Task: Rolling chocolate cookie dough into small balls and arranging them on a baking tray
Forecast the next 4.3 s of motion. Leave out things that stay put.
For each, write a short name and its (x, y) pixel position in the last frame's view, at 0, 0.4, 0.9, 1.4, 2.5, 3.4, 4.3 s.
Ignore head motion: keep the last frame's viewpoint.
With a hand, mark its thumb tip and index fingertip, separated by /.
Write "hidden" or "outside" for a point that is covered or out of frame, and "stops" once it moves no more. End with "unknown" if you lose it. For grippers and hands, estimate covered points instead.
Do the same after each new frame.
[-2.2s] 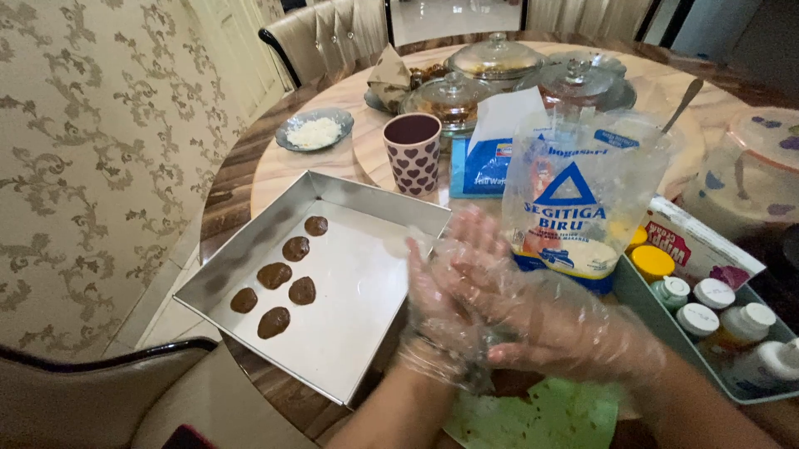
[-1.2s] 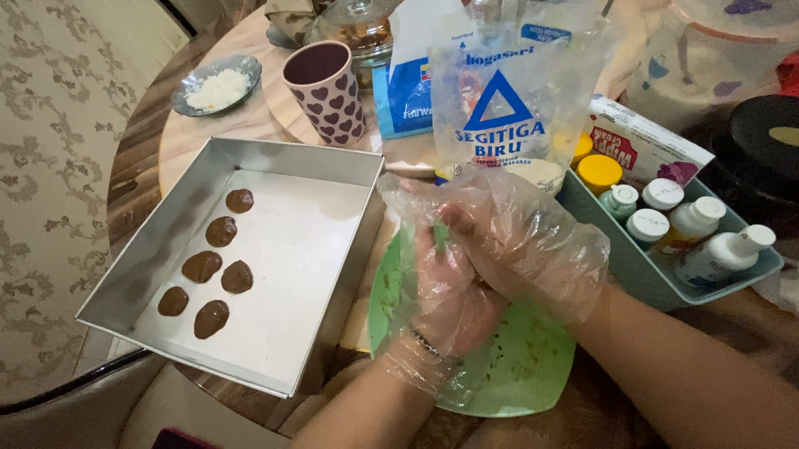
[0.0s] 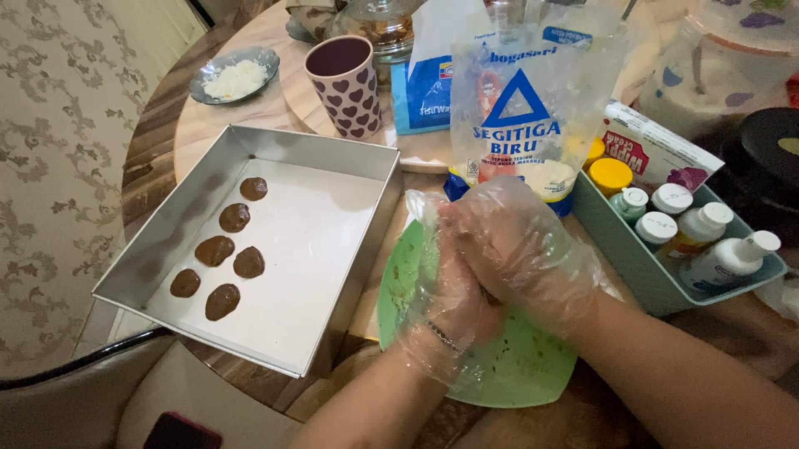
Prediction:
small chocolate dough ball: hidden (489, 269) hidden hidden (420, 228) (420, 234) (452, 170)
left hand: (428, 213)/(506, 205) (432, 184)/(515, 180) (439, 183)/(482, 195) (451, 186)/(509, 195) (371, 179)/(360, 141) (336, 185)/(384, 135) (444, 166)/(431, 144)
right hand: (470, 198)/(462, 177) (531, 136)/(449, 170) (545, 221)/(518, 170) (567, 209)/(517, 156) (425, 219)/(414, 207) (451, 217)/(440, 224) (464, 171)/(469, 184)

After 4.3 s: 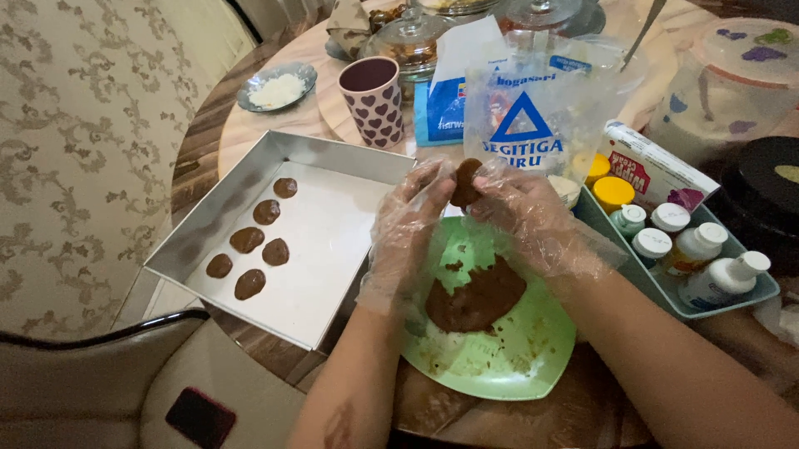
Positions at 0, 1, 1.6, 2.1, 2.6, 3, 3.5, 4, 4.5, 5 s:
small chocolate dough ball: (466, 182) (265, 204) (294, 225) (292, 229) (299, 225) stops
left hand: (454, 176)/(445, 157) (245, 208)/(265, 200) (297, 213)/(279, 202) (283, 209)/(270, 209) (245, 214)/(258, 212) (307, 269)/(296, 214) (306, 269)/(310, 223) (302, 274)/(311, 224) (287, 260)/(265, 219) (309, 298)/(287, 249)
right hand: (472, 182)/(477, 194) (482, 179)/(466, 195) (487, 180)/(465, 208) (488, 181)/(466, 209) (493, 176)/(469, 205) (492, 178)/(469, 203) (493, 179)/(470, 205) (494, 178)/(467, 207) (484, 185)/(465, 210) (485, 185)/(462, 210)

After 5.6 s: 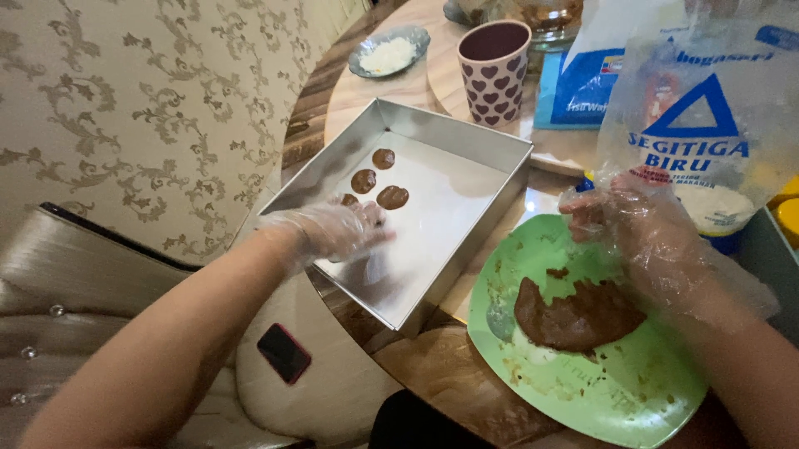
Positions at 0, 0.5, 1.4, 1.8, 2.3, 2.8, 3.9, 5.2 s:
left hand: (394, 234)/(376, 214) (313, 327)/(307, 334) (529, 389)/(530, 332) stops
right hand: (606, 180)/(582, 210) (592, 189)/(583, 198) (568, 279)/(561, 265) (563, 265)/(561, 258) (574, 271)/(561, 266) (561, 261)/(561, 260) (564, 266)/(560, 263) (582, 269)/(566, 257)

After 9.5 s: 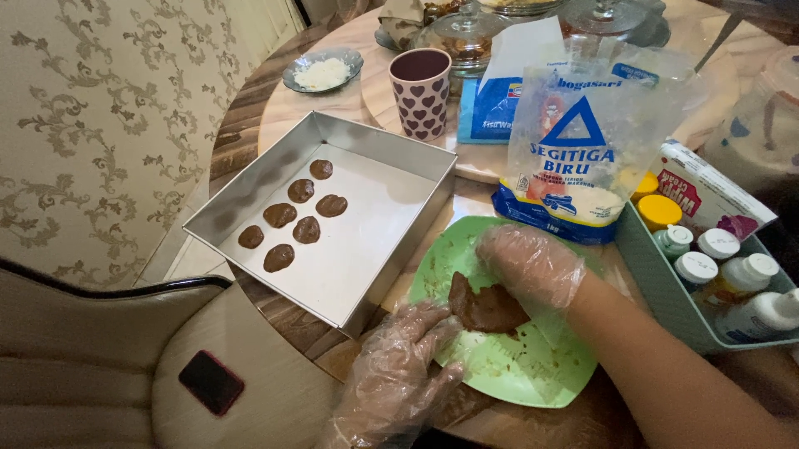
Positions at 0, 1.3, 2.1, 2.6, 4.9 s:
right hand: (500, 266)/(486, 251) (540, 288)/(537, 274) (545, 278)/(538, 270) (541, 277)/(538, 276) (554, 266)/(540, 268)

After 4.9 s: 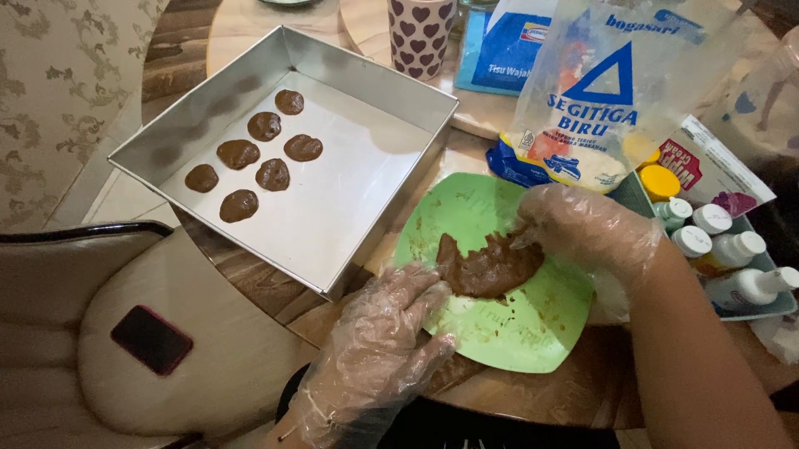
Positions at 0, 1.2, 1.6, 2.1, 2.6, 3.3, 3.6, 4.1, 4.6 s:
right hand: (545, 232)/(528, 232) (520, 179)/(517, 175) (509, 221)/(494, 196) (494, 223)/(489, 216) (508, 206)/(499, 200) (506, 225)/(510, 201) (504, 225)/(505, 215) (507, 217)/(505, 206) (532, 230)/(513, 226)

